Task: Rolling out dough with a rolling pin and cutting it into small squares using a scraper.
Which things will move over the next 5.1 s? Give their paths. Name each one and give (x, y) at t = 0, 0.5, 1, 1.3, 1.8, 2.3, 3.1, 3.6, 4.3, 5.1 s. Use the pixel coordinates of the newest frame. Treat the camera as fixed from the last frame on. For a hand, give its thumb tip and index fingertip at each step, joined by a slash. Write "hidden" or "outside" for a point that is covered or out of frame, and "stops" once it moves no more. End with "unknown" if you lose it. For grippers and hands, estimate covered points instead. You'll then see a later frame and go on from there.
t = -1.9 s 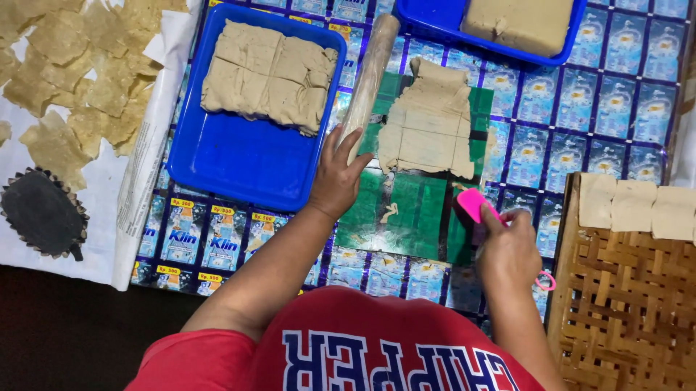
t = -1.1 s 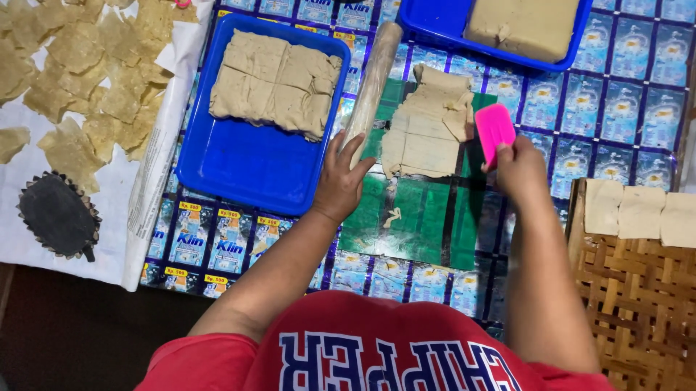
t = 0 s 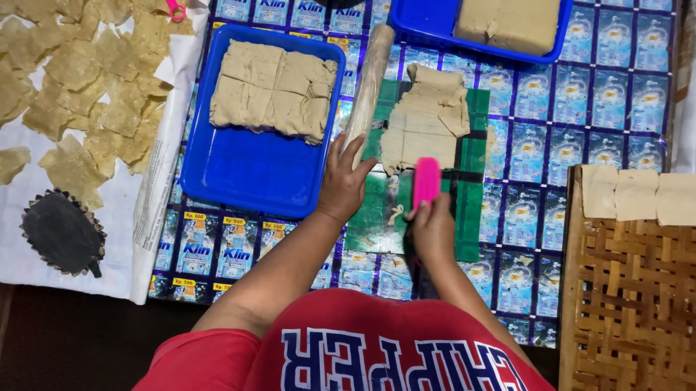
pink plastic scraper: (425, 201) (437, 209) (452, 198) (417, 195) (418, 200) (465, 179) (428, 168) (457, 181) stops
thin dough square: (428, 150) (428, 150) (428, 150) (428, 150) (428, 150) (428, 150) (404, 138) (418, 126) (660, 213) outside
left hand: (365, 167)/(375, 162) (367, 166)/(376, 161) (368, 167)/(377, 161) (369, 165)/(378, 160) (367, 162)/(378, 150) (382, 154)/(388, 128) (382, 111)/(415, 131) (419, 118)/(425, 112) (669, 197)/(681, 183) outside
right hand: (423, 204)/(425, 202) (439, 210)/(439, 207) (450, 197)/(456, 196) (416, 202)/(419, 195) (416, 204)/(422, 204) (459, 170)/(459, 185) (431, 187)/(439, 159) (457, 201)/(467, 190) outside outside

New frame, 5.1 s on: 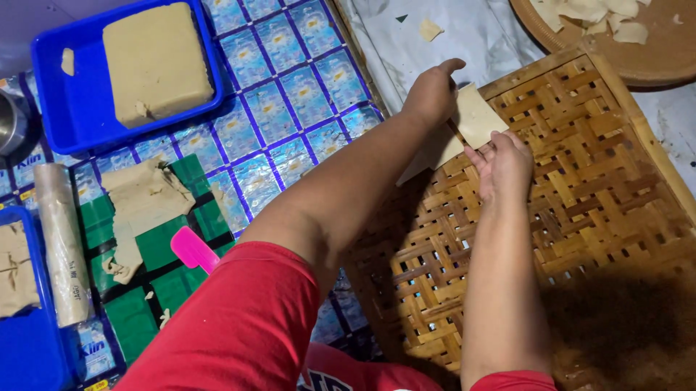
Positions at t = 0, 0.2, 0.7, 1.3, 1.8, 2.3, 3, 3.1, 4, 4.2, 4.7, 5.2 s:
pink plastic scraper: (214, 267) (214, 267) (214, 267) (217, 268) (215, 268) (150, 264) (217, 230) (198, 222) (152, 295) stops
plastic-wrapped rolling pin: (63, 244) (63, 244) (63, 244) (63, 244) (63, 244) (63, 244) (63, 244) (63, 244) (93, 245) (136, 226) (164, 189) (169, 203)
flattened dough sheet: (147, 201) (147, 201) (147, 201) (147, 201) (147, 201) (110, 221) outside stops
thin dough square: (478, 116) (478, 118) (475, 118) (439, 142) (439, 142) (439, 142) (439, 142) (439, 142) (439, 142) hidden hidden hidden
left hand: (449, 92)/(461, 65) (447, 96)/(455, 67) (437, 101)/(445, 63) (160, 303)/(144, 281) (48, 348)/(34, 331) (42, 358)/(15, 339) (39, 359)/(9, 340) (41, 356)/(10, 337) (9, 344)/outside (41, 302)/(1, 266) (18, 199)/(41, 210) (27, 209)/(44, 221)
right hand: (498, 136)/(498, 130) (499, 138)/(490, 131) (502, 145)/(501, 134) (206, 317)/(209, 288) (164, 326)/(155, 303) (107, 324)/(94, 297) (192, 257)/(189, 244) (177, 251)/(173, 235) (16, 296)/outside (45, 242)/(77, 211) (126, 171)/(146, 172) (132, 190)/(147, 192)

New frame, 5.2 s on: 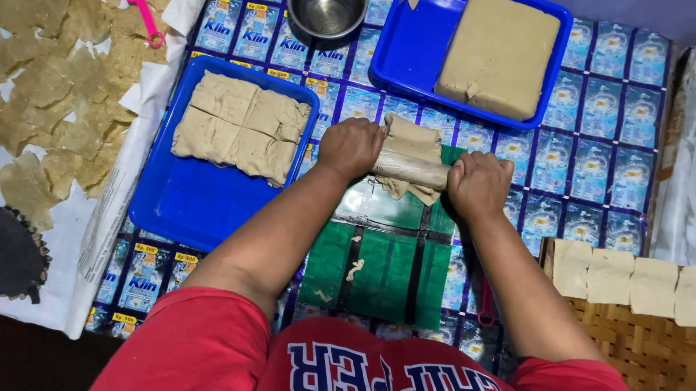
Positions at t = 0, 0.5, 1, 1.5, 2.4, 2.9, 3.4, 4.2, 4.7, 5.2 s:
pink plastic scraper: (486, 277) (486, 277) (486, 277) (486, 277) (486, 277) (486, 277) (486, 277) (487, 268) (487, 263) (420, 300)
plastic-wrapped rolling pin: (411, 169) (406, 176) (403, 197) (397, 221) (409, 188) (394, 213) (384, 238) (406, 187) (401, 207) (337, 167)
left hand: (385, 128)/(371, 138) (380, 126)/(372, 119) (369, 168)/(370, 143) (368, 218)/(364, 193) (385, 134)/(372, 102) (363, 211)/(361, 187) (358, 251)/(348, 216) (373, 134)/(349, 104) (378, 228)/(369, 179) (333, 228)/(334, 201)
right hand: (456, 163)/(461, 171) (454, 133)/(474, 99) (440, 178)/(458, 145) (429, 227)/(451, 198) (450, 144)/(478, 120) (421, 215)/(443, 189) (405, 242)/(436, 218) (496, 198)/(494, 195) (479, 268)/(501, 263) (416, 299)/(424, 309)

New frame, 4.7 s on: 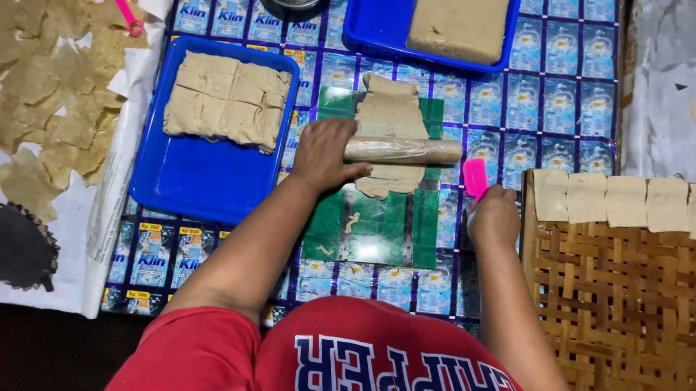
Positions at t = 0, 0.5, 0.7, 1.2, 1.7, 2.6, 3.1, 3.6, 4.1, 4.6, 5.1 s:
pink plastic scraper: (478, 198) (418, 234) (417, 235) (414, 212) (414, 191) (484, 171) (474, 153) (452, 147) (481, 152) (460, 146) (432, 144)
plastic-wrapped rolling pin: (391, 150) (328, 113) (320, 120) stops
left hand: (371, 172)/(357, 125) (328, 177)/(325, 147) (326, 181)/(332, 164) stops
right hand: (472, 207)/(492, 198) (414, 235)/(423, 246) (415, 237)/(422, 249) (410, 216)/(415, 226) (410, 194)/(416, 205) (479, 178)/(479, 164) (465, 156)/(467, 153) (443, 147)/(447, 152) (471, 154)/(474, 150) (454, 150)/(455, 149) (425, 150)/(428, 148)

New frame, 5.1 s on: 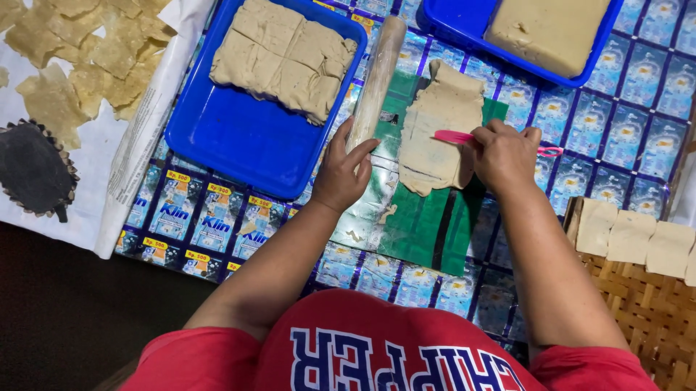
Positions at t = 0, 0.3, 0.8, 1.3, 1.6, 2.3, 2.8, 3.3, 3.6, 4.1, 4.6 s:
pink plastic scraper: (484, 142) (458, 135) (420, 206) (394, 219) (394, 208) (403, 172) (493, 187) (500, 193) (500, 192) (492, 188) (480, 184)
right hand: (474, 146)/(477, 145) (445, 140)/(449, 137) (415, 204)/(428, 202) (390, 219)/(401, 218) (390, 207)/(402, 206) (400, 168)/(410, 168) (485, 192)/(493, 181) (493, 197)/(493, 190) (493, 196)/(493, 192) (483, 189)/(484, 187) (466, 183)/(471, 184)

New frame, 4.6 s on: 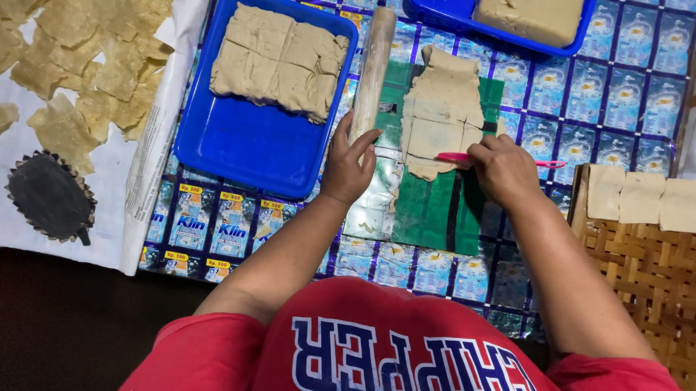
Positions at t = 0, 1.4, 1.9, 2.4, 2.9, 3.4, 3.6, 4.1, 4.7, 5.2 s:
pink plastic scraper: (487, 160) (502, 175) (503, 143) (446, 207) (442, 206) (439, 203) (421, 197) (425, 198) (413, 200) (418, 185)
oblong dough scrap: (472, 138) (469, 145) (488, 97) (481, 118) stops
small dough scrap: (424, 169) (424, 169) (424, 169) (422, 170) (412, 171) (412, 171) (408, 171) (389, 176) stops
right hand: (473, 160)/(478, 161) (484, 162)/(480, 155) (497, 141)/(497, 153) (446, 200)/(442, 206) (443, 206)/(445, 207) (442, 196)/(438, 201) (421, 201)/(426, 200) (427, 192)/(423, 199) (414, 195)/(410, 199) (415, 193)/(419, 187)

